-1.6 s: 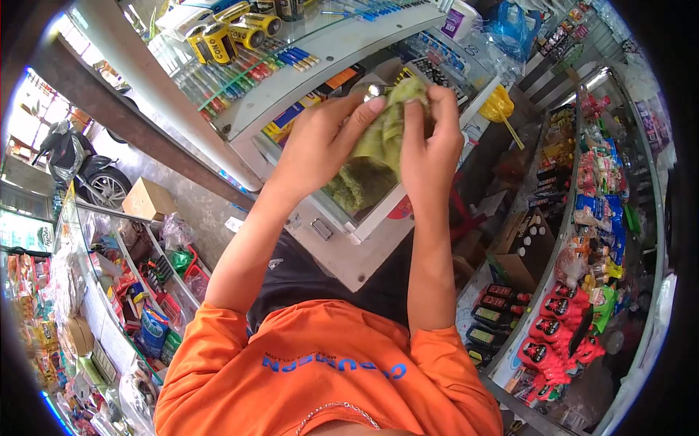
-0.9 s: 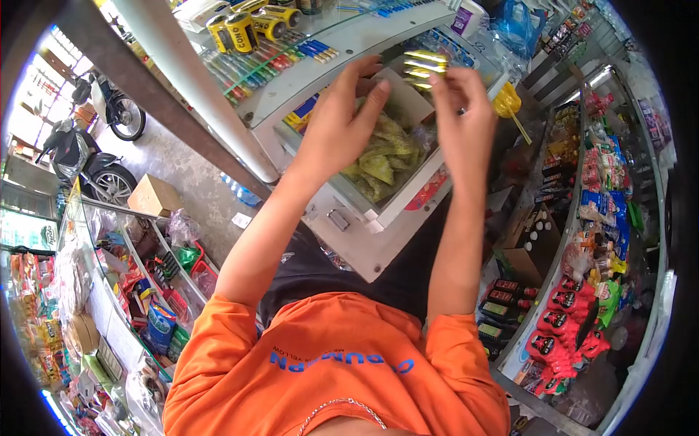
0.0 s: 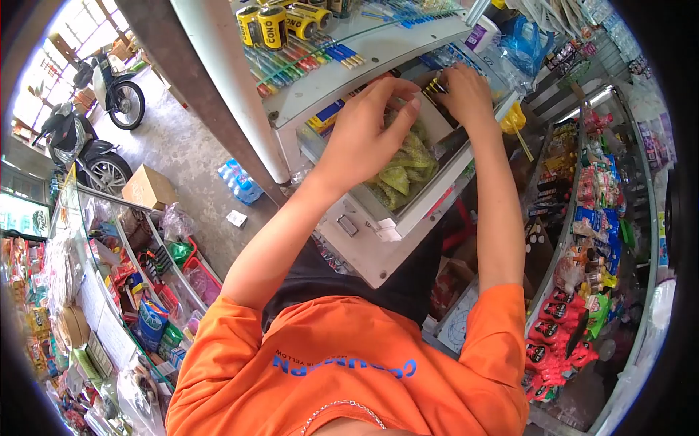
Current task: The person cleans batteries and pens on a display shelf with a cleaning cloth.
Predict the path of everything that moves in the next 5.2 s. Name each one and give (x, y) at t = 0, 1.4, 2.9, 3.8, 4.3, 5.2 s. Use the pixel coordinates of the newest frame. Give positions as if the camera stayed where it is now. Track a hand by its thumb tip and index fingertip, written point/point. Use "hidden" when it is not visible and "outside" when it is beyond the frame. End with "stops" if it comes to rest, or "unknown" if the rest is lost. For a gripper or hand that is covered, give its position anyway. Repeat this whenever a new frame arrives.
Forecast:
pack of small yellow batteries: (435, 87) (450, 89) (447, 93) (445, 90) (450, 99) (450, 99)
left hand: (417, 106)/(411, 87) (418, 107)/(413, 99) (421, 113)/(415, 105) (418, 112)/(413, 103) (439, 116)/(439, 86) (435, 128)/(432, 109)
right hand: (440, 92)/(447, 79) (446, 109)/(460, 90) (456, 116)/(457, 113) (451, 117)/(458, 109) (467, 107)/(472, 97) (404, 31)/(408, 17)

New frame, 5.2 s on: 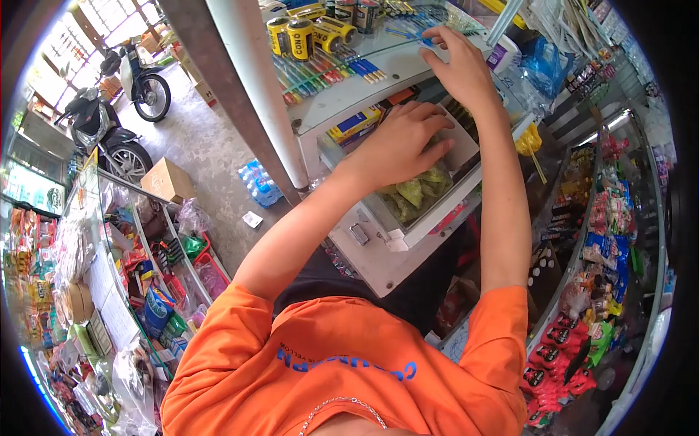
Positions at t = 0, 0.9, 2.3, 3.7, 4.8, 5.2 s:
green cleaning cloth: (417, 189) (417, 189) (427, 116) (420, 136) (410, 154) (410, 153)
pack of small yellow batteries: hidden (403, 6) hidden (408, 78) hidden hidden
left hand: (449, 146)/(447, 127) (444, 128)/(442, 102) (417, 75)/(425, 94) (421, 77)/(405, 74) (419, 87)/(422, 97) (401, 72)/(418, 98)
right hand: (425, 50)/(429, 35) (429, 18)/(425, 0) (411, 134)/(436, 91) (442, 118)/(441, 93) (433, 117)/(441, 102) (422, 120)/(436, 107)

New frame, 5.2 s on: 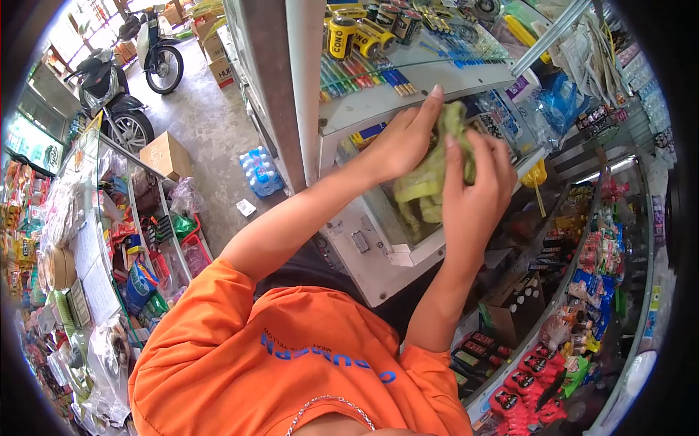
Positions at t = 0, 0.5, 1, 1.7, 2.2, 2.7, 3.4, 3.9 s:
green cleaning cloth: (430, 172) (438, 183) (428, 192) stops
pack of small yellow batteries: hidden (443, 139) (474, 151) (483, 129) (484, 129) (484, 128) (475, 119) (475, 119)
pack of small yellow batteries: hidden hidden hidden hidden hidden hidden (433, 21) (463, 57)
left hand: (436, 91)/(444, 118) (448, 99)/(443, 129) (466, 106)/(478, 134) (469, 148)/(469, 124) (468, 154)/(473, 130) (471, 153)/(474, 132) (469, 152)/(473, 129) (468, 150)/(470, 123)
right hand: (449, 143)/(464, 133) (458, 159)/(470, 152) (467, 159)/(477, 143) (482, 137)/(490, 131) (480, 147)/(492, 130) (478, 140)/(495, 124) (442, 40)/(440, 24) (466, 61)/(464, 44)

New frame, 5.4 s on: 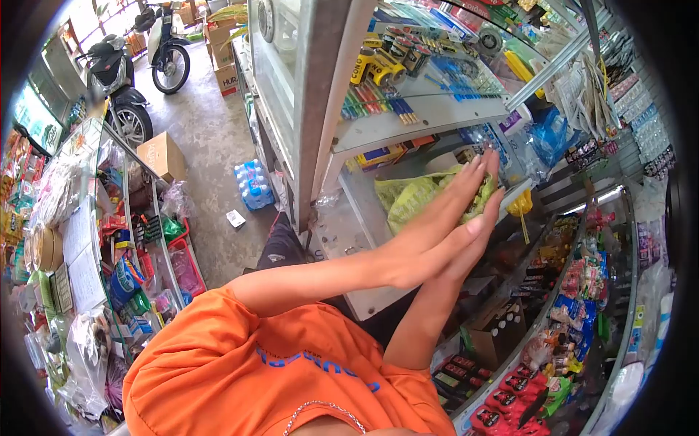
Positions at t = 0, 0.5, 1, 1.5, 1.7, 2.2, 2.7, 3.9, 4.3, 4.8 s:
green cleaning cloth: (421, 196) (421, 196) (421, 196) (412, 190) (432, 188) (423, 166) (422, 171) (422, 190) (438, 185) (403, 188)
left hand: (475, 221)/(474, 160) (485, 200)/(472, 153) (474, 193)/(468, 162) (467, 192)/(466, 167) (448, 159)/(458, 157) (431, 144)/(443, 139) (428, 143)/(439, 139) (433, 133)/(453, 149) (434, 138)/(458, 152) (413, 132)/(440, 145)
right hand: (492, 199)/(485, 161) (492, 179)/(497, 153) (497, 169)/(504, 137) (515, 179)/(493, 135) (474, 157)/(484, 133) (442, 151)/(449, 136) (443, 156)/(446, 140) (467, 156)/(459, 149) (493, 147)/(488, 139) (420, 154)/(429, 141)

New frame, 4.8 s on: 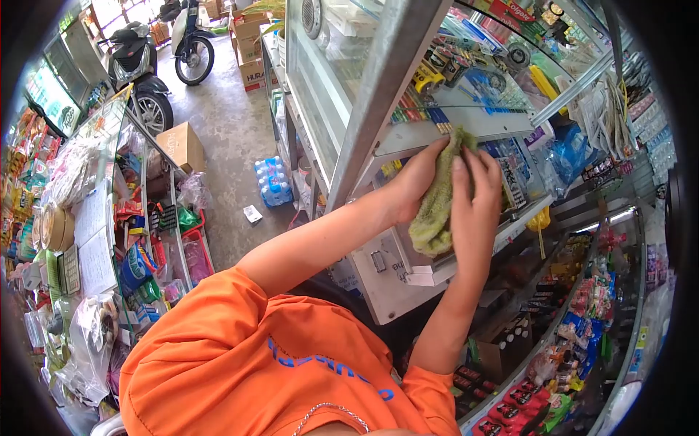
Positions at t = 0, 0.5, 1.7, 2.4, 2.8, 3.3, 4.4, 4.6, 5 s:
green cleaning cloth: (440, 196) (424, 221) (432, 229) (446, 231) (443, 243) stops
pack of small yellow batteries: hidden hidden (460, 143) (475, 165) (523, 164) (507, 188) (505, 188) (500, 188) (501, 164)
left hand: (450, 141)/(474, 157) (448, 138)/(466, 142) (463, 144)/(475, 152) (469, 148)/(484, 156) (482, 200)/(482, 191) (480, 206)/(478, 200) (480, 209)/(478, 201) (480, 209)/(477, 200) (482, 207)/(479, 193)
right hand: (458, 165)/(466, 152) (440, 168)/(463, 141) (453, 196)/(475, 172) (484, 167)/(481, 162) (532, 166)/(537, 167) (504, 188)/(510, 187) (506, 197)/(513, 193) (504, 202)/(511, 197) (509, 169)/(520, 146)

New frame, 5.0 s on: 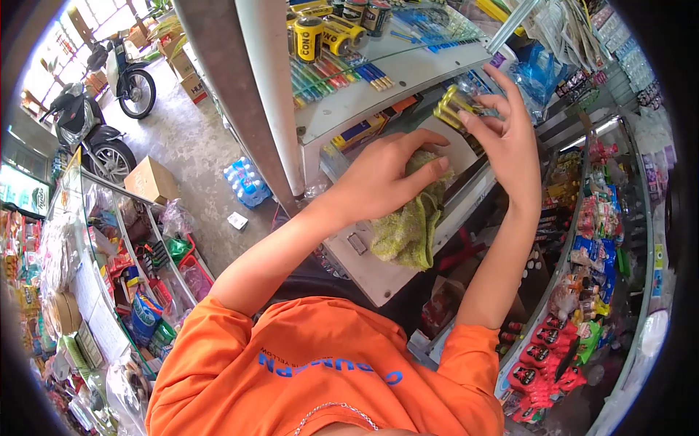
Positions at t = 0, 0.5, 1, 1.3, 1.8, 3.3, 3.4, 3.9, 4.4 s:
green cleaning cloth: (410, 220) (412, 219) (412, 220) (412, 219) (409, 221) (407, 222) (406, 223) (413, 211) (442, 183)
pack of small yellow batteries: (455, 109) (474, 130) (477, 136) (474, 130) hidden (458, 115) (458, 115) hidden hidden
pack of small yellow batteries: hidden hidden hidden hidden hidden (408, 38) (423, 45) (438, 136) (425, 107)
left hand: (445, 165)/(440, 147) (444, 165)/(441, 150) (444, 165)/(441, 153) (445, 167)/(440, 153) (444, 168)/(440, 151) (439, 174)/(438, 141) (440, 172)/(437, 127) (426, 143)/(422, 114) (418, 125)/(408, 91)
right hand: (469, 110)/(477, 80) (476, 135)/(487, 130) (483, 146)/(491, 141) (478, 140)/(491, 127) (414, 49)/(422, 21) (424, 54)/(417, 34) (433, 58)/(431, 40) (458, 122)/(451, 105) (467, 152)/(470, 138)

